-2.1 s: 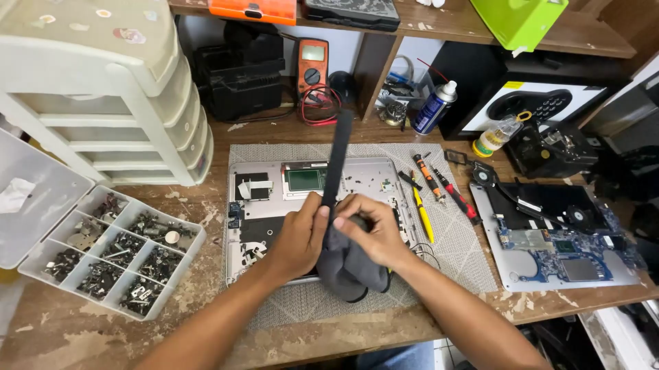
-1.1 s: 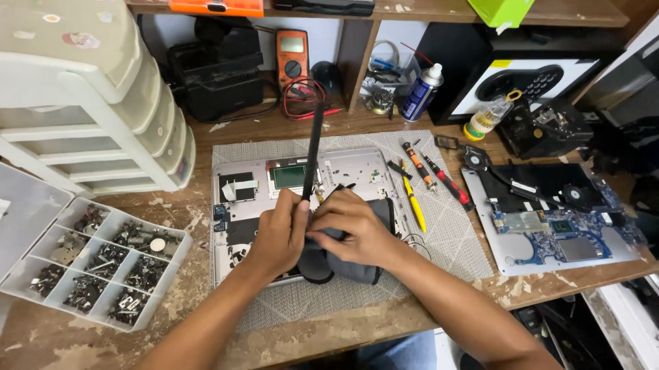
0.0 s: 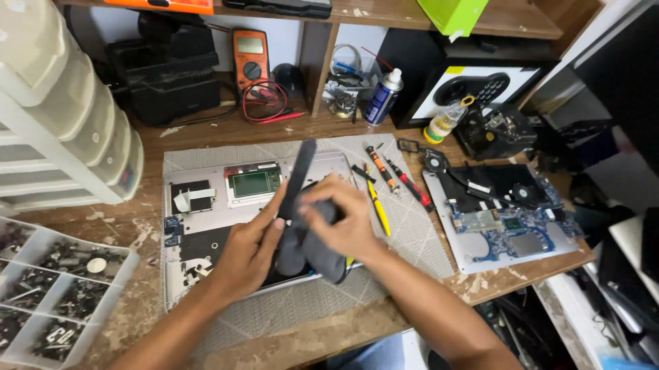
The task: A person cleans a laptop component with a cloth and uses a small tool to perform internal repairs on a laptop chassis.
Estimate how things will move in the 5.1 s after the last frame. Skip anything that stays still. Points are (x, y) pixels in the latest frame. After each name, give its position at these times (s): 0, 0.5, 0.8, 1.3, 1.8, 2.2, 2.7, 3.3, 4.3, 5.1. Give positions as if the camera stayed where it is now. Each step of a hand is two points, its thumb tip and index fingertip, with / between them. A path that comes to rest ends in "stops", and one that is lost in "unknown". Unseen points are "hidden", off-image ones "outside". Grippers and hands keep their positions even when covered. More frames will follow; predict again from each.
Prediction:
long black plastic strip: (291, 195) (301, 210) (300, 214) (298, 209) (293, 213) (269, 225) (273, 225) (268, 217) (275, 214) (276, 223)
gray cleaning cloth: (314, 242) (329, 226) (333, 215) (337, 213) (329, 229) (333, 224) (322, 233) (324, 212) (319, 228) (317, 231)
left hand: (274, 225)/(283, 186) (286, 235)/(300, 197) (288, 238)/(303, 194) (284, 231)/(300, 192) (287, 230)/(303, 194) (270, 233)/(298, 204) (270, 229)/(295, 208) (271, 221)/(291, 193) (270, 224)/(293, 201) (266, 231)/(290, 208)
right hand: (299, 207)/(301, 201) (327, 180)/(328, 173) (346, 169)/(348, 163) (354, 166)/(356, 159) (325, 179)/(337, 184) (328, 185)/(332, 180) (311, 199)/(312, 193) (335, 170)/(335, 159) (314, 194)/(316, 186) (314, 186)/(303, 184)

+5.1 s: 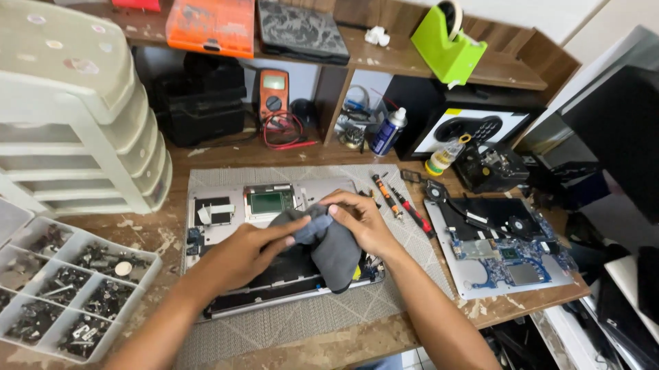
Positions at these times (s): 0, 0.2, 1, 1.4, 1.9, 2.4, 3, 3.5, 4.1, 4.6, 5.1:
long black plastic strip: (292, 237) (287, 236) (287, 242) (288, 243) (279, 238) (277, 245) (282, 248) (276, 238) (270, 231) (273, 234) (278, 232)
gray cleaning cloth: (329, 247) (329, 249) (329, 253) (331, 254) (333, 249) (335, 255) (333, 261) (332, 264) (332, 260) stops
left hand: (283, 244)/(306, 224) (280, 239)/(303, 219) (280, 240)/(301, 229) (278, 244)/(297, 236) (284, 251)/(299, 222) (282, 253)/(301, 230) (277, 255)/(296, 238) (285, 249)/(283, 243) (282, 245)/(292, 235) stops
right hand: (329, 206)/(318, 204) (325, 215)/(313, 204) (318, 232)/(315, 218) (320, 235)/(318, 224) (326, 228)/(325, 215) (325, 232)/(319, 222) (320, 240)/(312, 231) (312, 246)/(305, 233) (321, 240)/(310, 240) (322, 242)/(314, 244) (318, 247)/(315, 244)

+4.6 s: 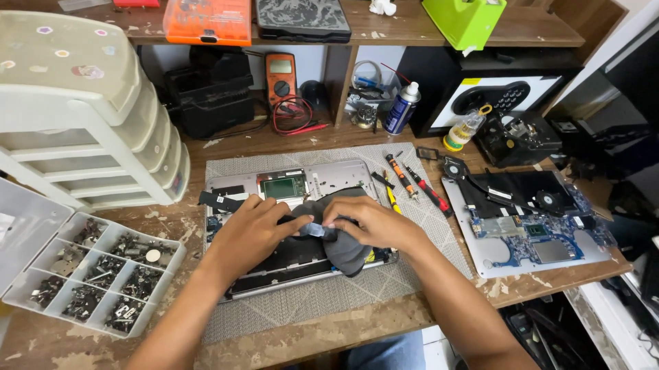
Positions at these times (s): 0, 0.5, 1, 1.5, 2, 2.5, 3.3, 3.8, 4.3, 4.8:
long black plastic strip: (283, 220) (288, 218) (271, 174) (241, 192) (285, 194) (315, 224) (322, 229) (307, 216) (301, 212) (255, 191)
gray cleaning cloth: (345, 243) (344, 241) (333, 240) (325, 249) (319, 255) (337, 235) (341, 247) (330, 259) (322, 262) (319, 267)
left hand: (294, 232)/(304, 222) (301, 229)/(306, 219) (274, 200)/(266, 185) (233, 184)/(248, 180) (282, 201)/(292, 209) (310, 221)/(316, 235) (319, 238)/(327, 243) (302, 219)/(310, 217) (298, 215)/(308, 218) (248, 189)/(265, 197)
right hand: (331, 225)/(323, 228) (326, 230)/(323, 228) (322, 215)/(318, 215) (315, 237)/(308, 229) (296, 242)/(297, 238) (331, 198)/(335, 194) (326, 211)/(330, 203) (313, 226)/(320, 220) (300, 233)/(308, 227) (292, 265)/(292, 263)

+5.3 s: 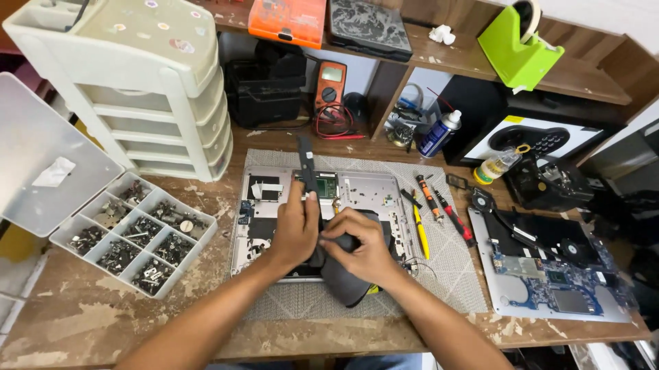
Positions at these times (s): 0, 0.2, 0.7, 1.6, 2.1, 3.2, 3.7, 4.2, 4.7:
long black plastic strip: (310, 190) (316, 195) (304, 189) (343, 214) (344, 214) (323, 196) (307, 188) (343, 222) (345, 219)
gray cleaning cloth: (348, 269) (346, 269) (350, 267) (358, 254) (353, 263) (356, 266) (348, 262) (363, 242) (362, 249)
left hand: (312, 196)/(317, 198) (316, 200)/(325, 196) (306, 188)/(314, 189) (347, 222)/(347, 232) (336, 218)/(354, 229) (325, 195)/(334, 190) (308, 192)/(319, 184) (337, 226)/(350, 225) (341, 227)/(357, 215)
right hand: (320, 241)/(323, 238) (324, 236)/(328, 234) (334, 244)/(337, 239) (346, 211)/(353, 209) (335, 228)/(344, 225) (330, 239)/(335, 239) (335, 244)/(339, 234) (361, 203)/(367, 202) (362, 210)/(382, 189)

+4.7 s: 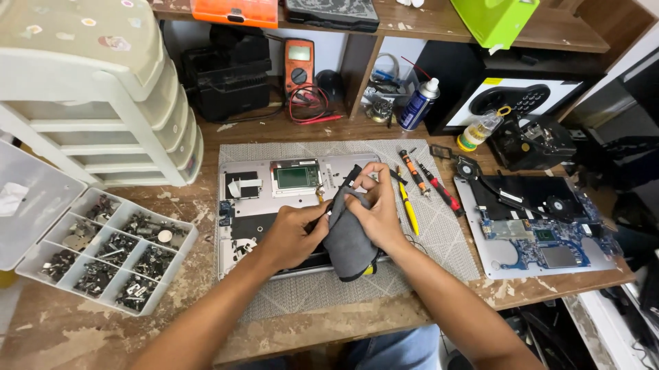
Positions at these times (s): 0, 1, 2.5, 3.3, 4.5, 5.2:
long black plastic strip: (327, 209) (328, 212) (330, 214) (322, 216) (321, 221) (326, 222)
gray cleaning cloth: (348, 236) (348, 244) (351, 244) (350, 244) (360, 231) (358, 231)
left hand: (324, 218)/(339, 203) (324, 219)/(338, 202) (326, 223)/(337, 208) (322, 217)/(332, 196) (313, 234)/(335, 210) (321, 232)/(344, 199)
right hand: (344, 197)/(362, 173) (337, 205)/(345, 171) (348, 201)/(342, 178) (350, 201)/(354, 182) (356, 190)/(363, 167) (362, 182)/(357, 176)

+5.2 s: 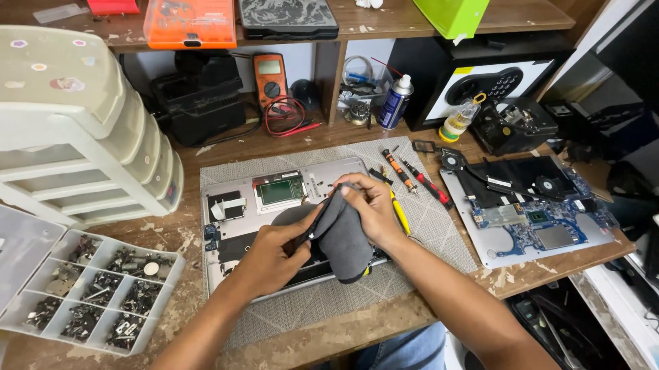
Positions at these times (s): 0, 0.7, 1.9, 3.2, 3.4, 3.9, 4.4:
long black plastic strip: (309, 231) (305, 233) (286, 234) (293, 249) (292, 252) (286, 236) (286, 233)
gray cleaning cloth: (343, 236) (343, 248) (346, 226) (364, 262) (367, 261) (355, 245) (348, 248)
left hand: (305, 242)/(324, 206) (309, 239)/(318, 199) (289, 240)/(313, 215) (298, 255)/(323, 235) (297, 260)/(323, 241) (286, 242)/(307, 216) (292, 234)/(310, 207)
right hand: (341, 186)/(335, 181) (331, 209)/(335, 188) (350, 177)/(344, 176) (348, 221)/(338, 221) (347, 226)/(340, 228) (349, 193)/(344, 194) (341, 201)/(349, 192)

